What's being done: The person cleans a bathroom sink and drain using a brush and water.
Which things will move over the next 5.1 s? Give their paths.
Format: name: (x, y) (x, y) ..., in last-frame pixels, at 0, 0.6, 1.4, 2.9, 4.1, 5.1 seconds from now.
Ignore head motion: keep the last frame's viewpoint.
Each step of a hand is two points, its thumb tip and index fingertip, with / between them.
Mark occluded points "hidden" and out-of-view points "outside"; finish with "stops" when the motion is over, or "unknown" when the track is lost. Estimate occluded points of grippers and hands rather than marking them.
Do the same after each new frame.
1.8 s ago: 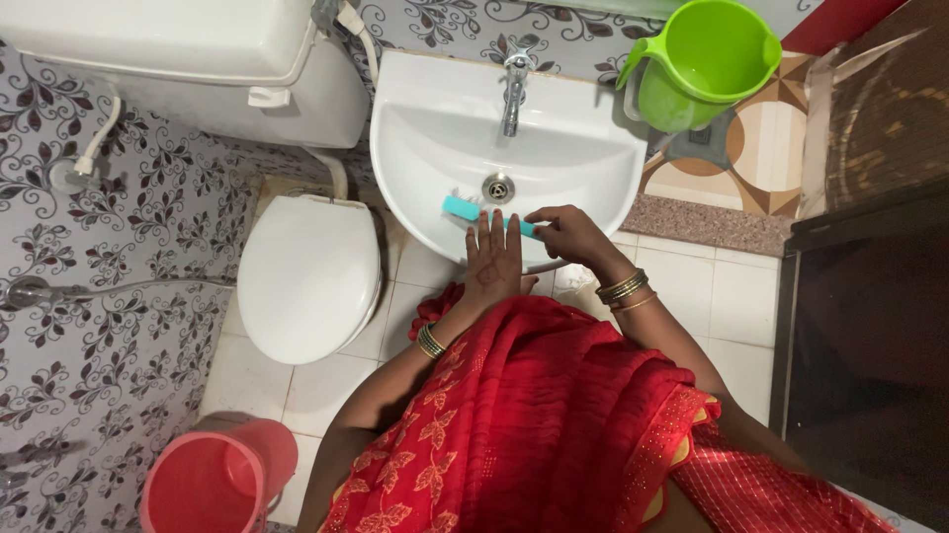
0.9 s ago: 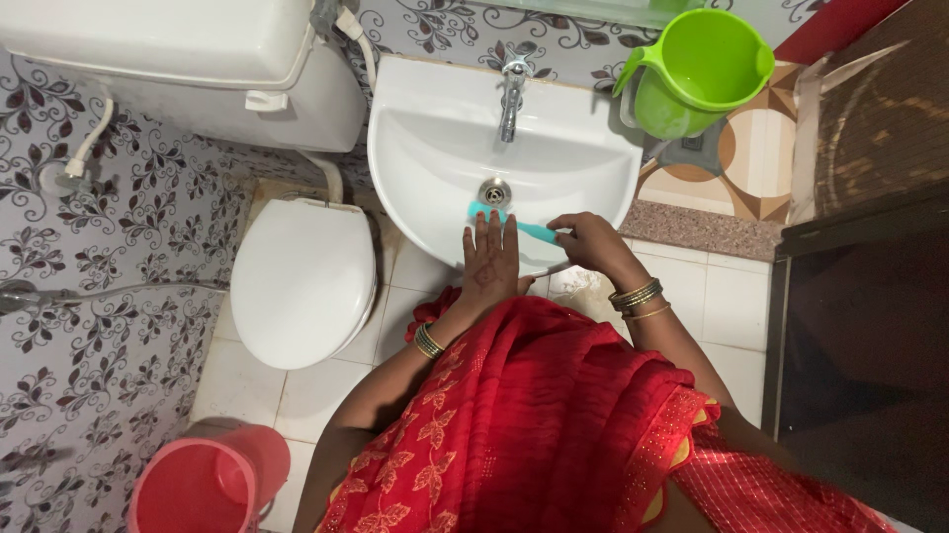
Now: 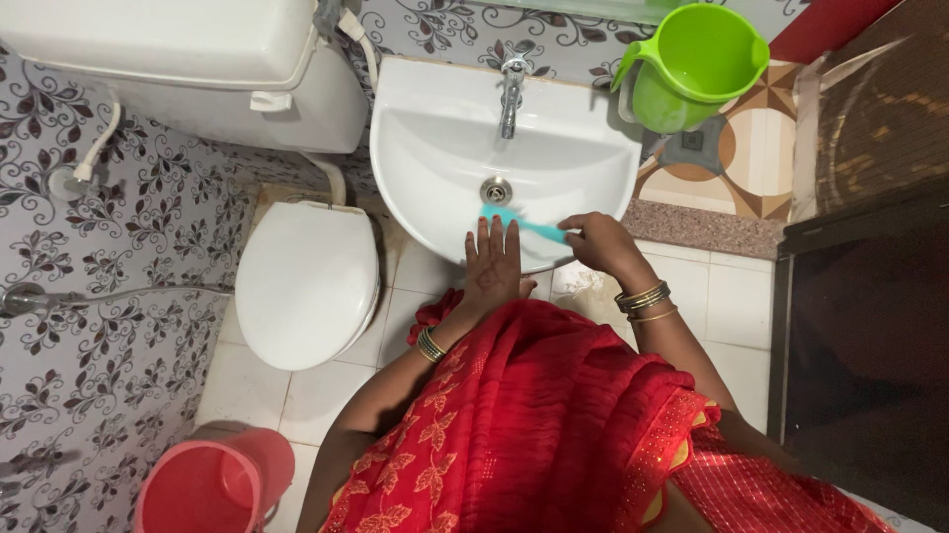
turquoise scrub brush: (531, 227) (545, 216) (505, 234) (511, 238) (559, 213) (558, 207)
right hand: (565, 238)/(559, 229) (571, 235)/(565, 224) (557, 245)/(548, 237) (565, 246)/(558, 237) (585, 235)/(582, 223) (585, 235)/(581, 223)

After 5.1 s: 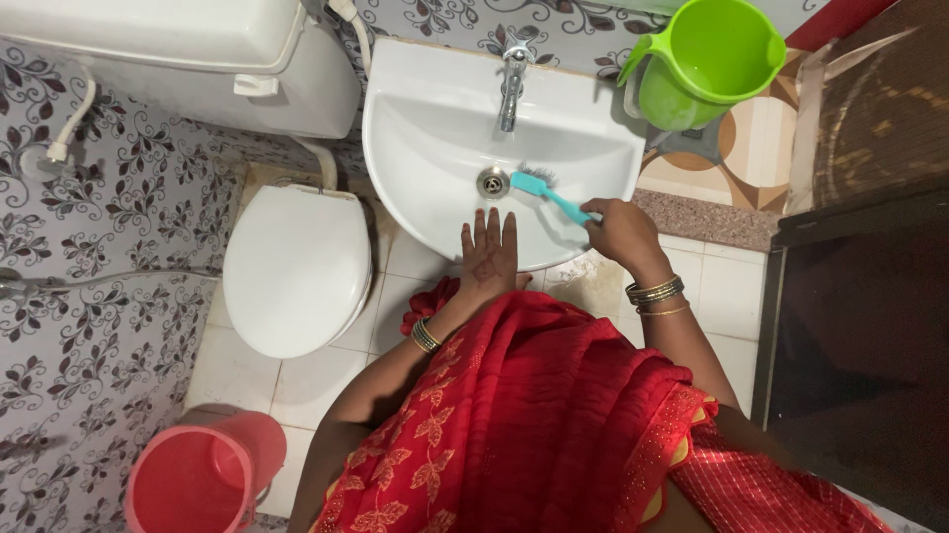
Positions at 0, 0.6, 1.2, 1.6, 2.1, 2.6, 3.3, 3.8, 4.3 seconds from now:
turquoise scrub brush: (556, 198) (549, 204) (561, 199) (571, 197) (569, 190) (580, 186) (586, 165) (617, 145) (597, 131)
left hand: (529, 280)/(507, 214) (530, 278)/(508, 212) (531, 280)/(508, 213) (532, 276)/(511, 211) (532, 276)/(516, 211) (549, 277)/(536, 217) (573, 279)/(565, 221) (571, 284)/(564, 231) (571, 290)/(565, 239)
right hand: (582, 228)/(579, 215) (582, 227)/(580, 214) (596, 197)/(615, 205) (593, 190)/(619, 206) (615, 185)/(630, 195) (616, 197)/(633, 206) (651, 194)/(654, 205) (673, 192)/(658, 190) (641, 169)/(637, 171)

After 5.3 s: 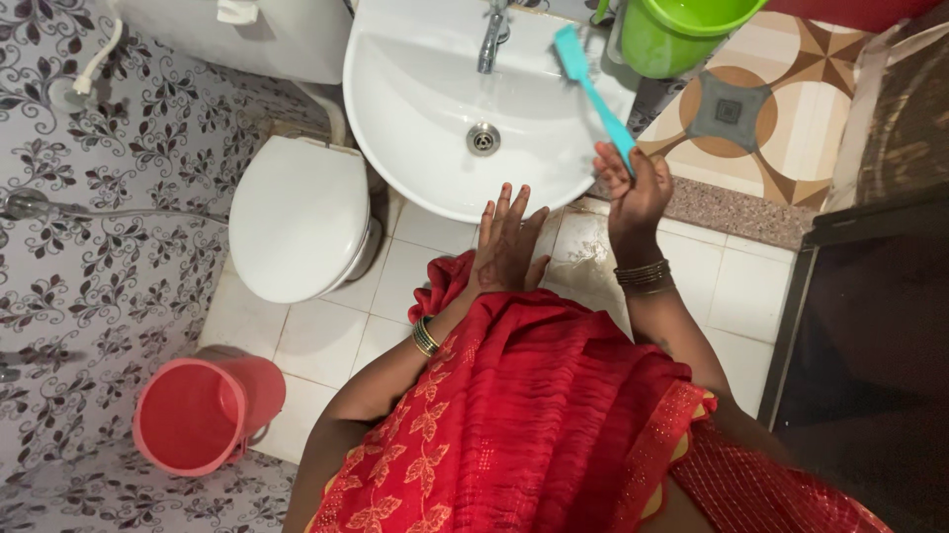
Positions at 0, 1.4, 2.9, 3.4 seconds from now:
turquoise scrub brush: (598, 102) (581, 126) (561, 126) (543, 121)
right hand: (636, 150)/(628, 152) (613, 148)/(630, 158) (583, 131)/(600, 136) (553, 126)/(568, 131)

